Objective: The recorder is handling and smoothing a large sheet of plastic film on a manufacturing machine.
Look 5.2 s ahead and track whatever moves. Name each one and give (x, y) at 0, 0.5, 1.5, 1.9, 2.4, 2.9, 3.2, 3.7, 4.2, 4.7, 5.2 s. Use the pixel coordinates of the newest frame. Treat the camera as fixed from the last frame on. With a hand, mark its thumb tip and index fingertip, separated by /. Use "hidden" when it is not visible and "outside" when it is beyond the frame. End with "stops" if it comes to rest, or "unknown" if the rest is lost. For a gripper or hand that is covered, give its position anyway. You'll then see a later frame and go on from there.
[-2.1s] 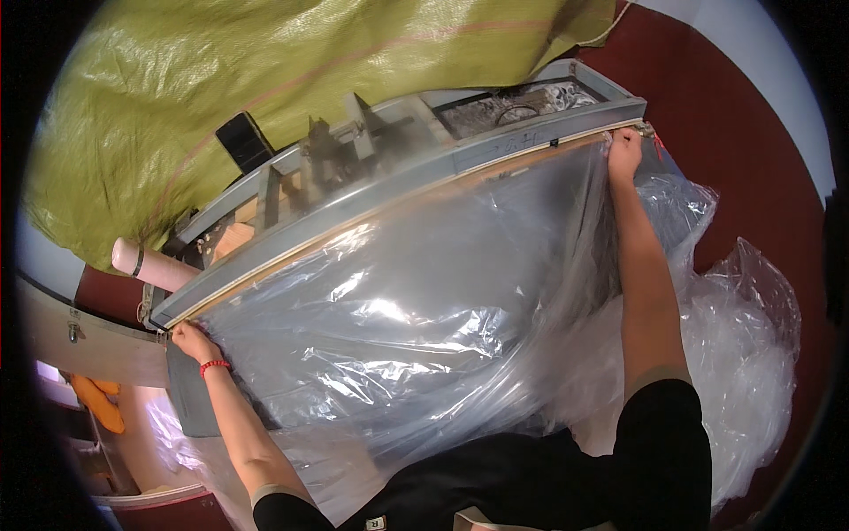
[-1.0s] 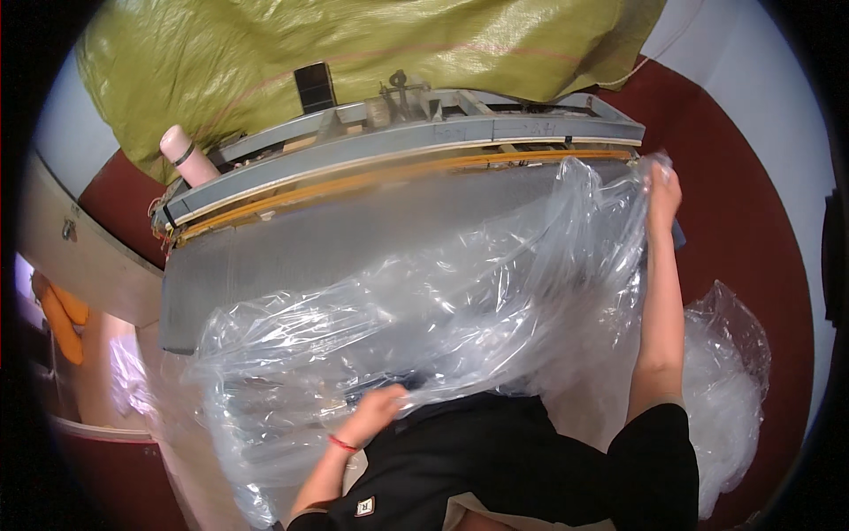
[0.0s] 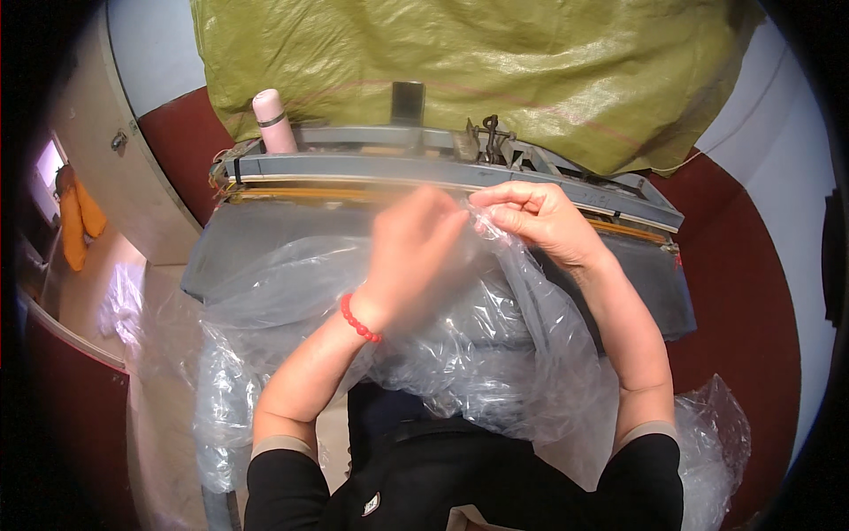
clear plastic film sheet: (444, 332) (427, 350) (390, 367) (418, 341) (403, 348) (516, 332) (511, 337) (551, 335) (444, 383) (427, 349) (432, 342)
left hand: (459, 217)/(449, 217) (418, 348)/(426, 348) (130, 249)/(126, 239) (225, 245)/(199, 227) (260, 209)/(250, 189) (322, 201)/(321, 210) (595, 369)/(605, 365) (594, 400)/(599, 398) (347, 370)/(357, 353) (127, 237)/(126, 234) (304, 282)/(295, 248)
right hand: (493, 207)/(477, 200) (516, 201)/(512, 206) (711, 316)/(713, 314) (685, 291)/(687, 295) (685, 293)/(688, 298) (674, 282)/(676, 281) (677, 283)/(673, 290) (676, 282)/(670, 290) (678, 284)/(676, 285) stops

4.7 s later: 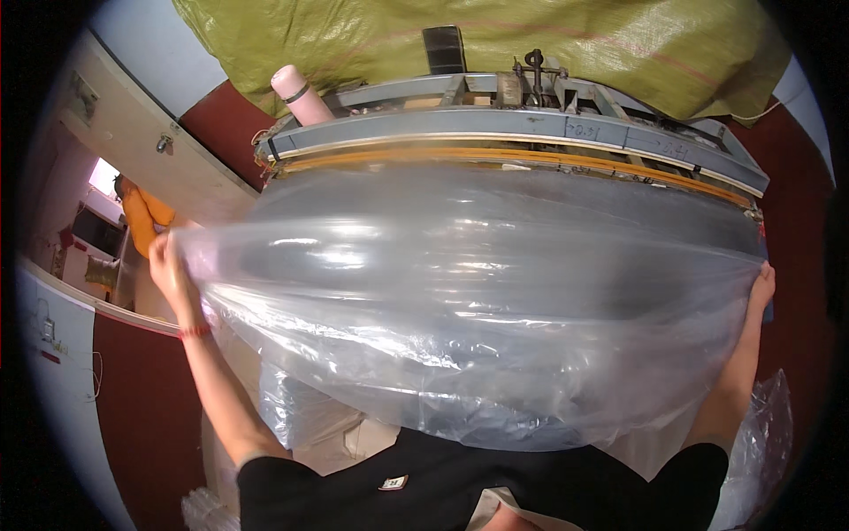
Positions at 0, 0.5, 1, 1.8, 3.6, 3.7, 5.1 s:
clear plastic film sheet: (471, 325) (491, 310) (500, 306) (549, 271) (444, 334) (444, 333) (585, 320)
left hand: (170, 237)/(171, 233) (352, 251)/(342, 217) (376, 188)/(368, 186) (315, 170)/(319, 176) (310, 268)/(311, 260) (313, 275)/(316, 268) (283, 201)/(273, 198)
right hand: (766, 262)/(764, 265) (767, 264)/(766, 265) (784, 285)/(780, 281) (751, 221)/(748, 225) (404, 229)/(409, 220) (418, 232)/(423, 227) (771, 292)/(774, 299)

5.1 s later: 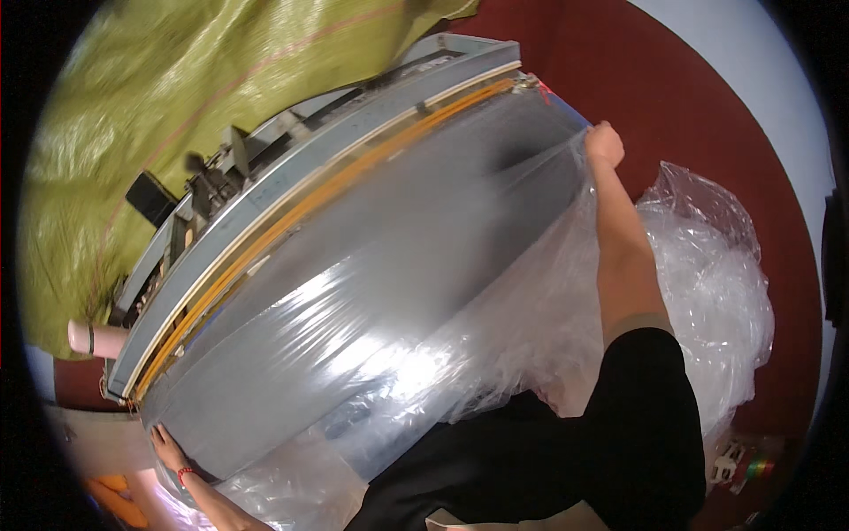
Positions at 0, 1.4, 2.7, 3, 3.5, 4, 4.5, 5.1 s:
clear plastic film sheet: (424, 332) (431, 319) (361, 414) (343, 420) (332, 416) (361, 357) (350, 391) (357, 379)
left hand: (160, 419)/(153, 421) (581, 403)/(606, 368) (178, 516)/(169, 514) outside/(172, 530) (179, 528)/(175, 520) (174, 446)/(156, 428) (214, 422)/(198, 411) (193, 393)/(188, 394)
right hand: (597, 131)/(605, 133) (593, 127)/(599, 128) (592, 121)/(600, 122) (593, 121)/(601, 122) (594, 121)/(601, 122) (600, 122)/(607, 123) (599, 121)/(605, 123) (647, 120)/(637, 119)

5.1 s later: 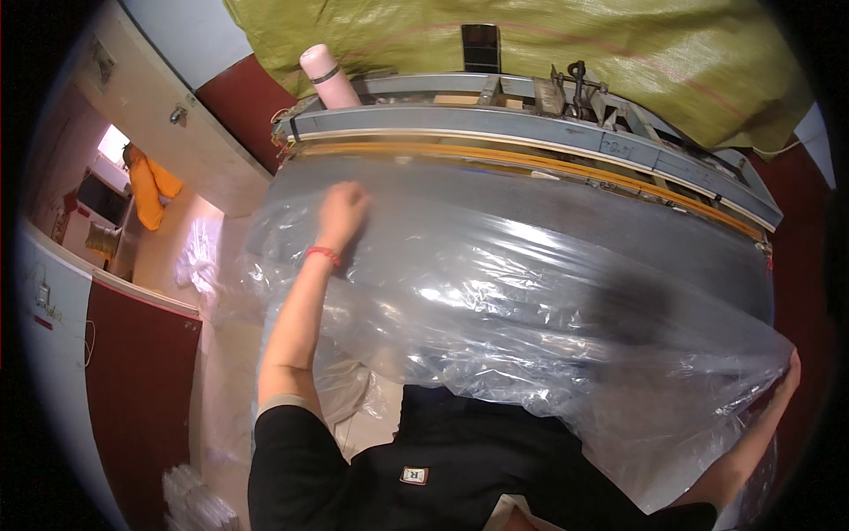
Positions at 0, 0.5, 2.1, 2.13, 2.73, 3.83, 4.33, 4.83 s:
clear plastic film sheet: (511, 319) (565, 275) (460, 327) (456, 330) (520, 372) (610, 335) (596, 341) (559, 334)
left hand: (370, 197)/(363, 193) (311, 158)/(313, 164) (293, 263)/(292, 258) (296, 269)/(294, 262) (360, 367)/(364, 361) (342, 155)/(341, 148) (622, 420)/(634, 421) (484, 307)/(487, 306)
right hand: (797, 352)/(792, 345) (763, 248)/(762, 252) (446, 209)/(444, 187) (413, 220)/(413, 205) (786, 321)/(784, 323) (773, 325)/(773, 328) (772, 323)/(771, 325) (773, 318)/(776, 324)

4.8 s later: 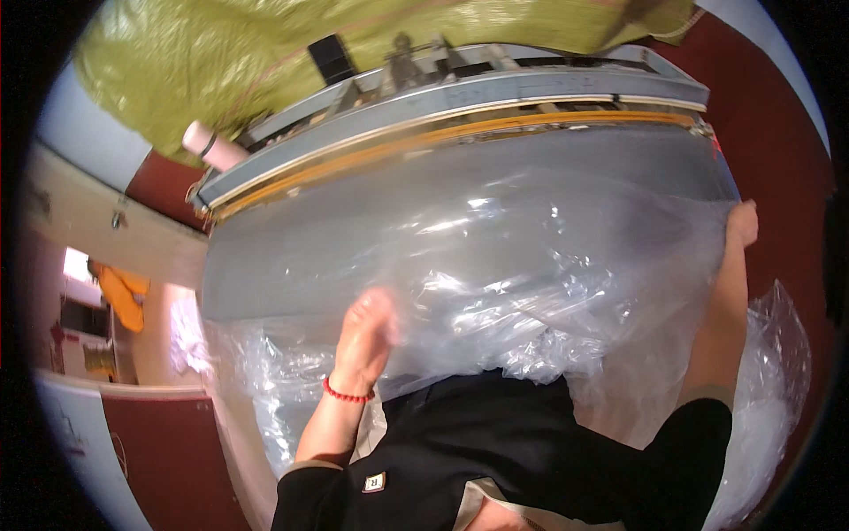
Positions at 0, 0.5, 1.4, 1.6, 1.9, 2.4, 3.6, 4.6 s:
clear plastic film sheet: (491, 299) (475, 303) (483, 297) (482, 297) (486, 288) (471, 247) (447, 291) (412, 292)
left hand: (386, 300)/(391, 298) (334, 274)/(326, 262) (348, 250)/(349, 230) (346, 230)/(336, 219) (306, 222)/(311, 221) (253, 197)/(257, 206) (320, 207)/(320, 213) (316, 257)/(306, 245)
right hand: (742, 201)/(748, 206) (742, 204)/(747, 210) (758, 211)/(754, 212) (776, 232)/(773, 229) (776, 207)/(771, 208) (664, 118)/(665, 124) (763, 165)/(772, 161) (485, 127)/(479, 130)

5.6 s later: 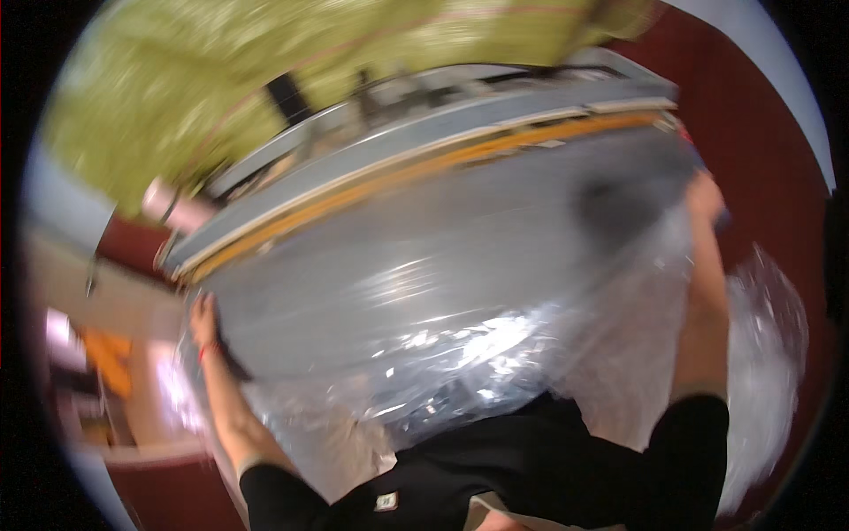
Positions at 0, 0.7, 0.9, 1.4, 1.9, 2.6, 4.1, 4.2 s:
clear plastic film sheet: (464, 325) (519, 297) (544, 303) (461, 389) (442, 326) (446, 328) (445, 295) (442, 298)
left hand: (208, 296)/(203, 293) (631, 329)/(624, 307) (624, 399)/(625, 392) (262, 484)/(258, 458) (130, 346)/(120, 332) (311, 289)/(298, 266) (226, 258)/(226, 261) (227, 260)/(227, 261)
right hand: (699, 179)/(699, 173) (697, 174)/(697, 181) (697, 174)/(698, 180) (697, 170)/(697, 174) (706, 175)/(709, 181) (719, 176)/(715, 175) (656, 119)/(657, 119) (655, 117)/(657, 117)

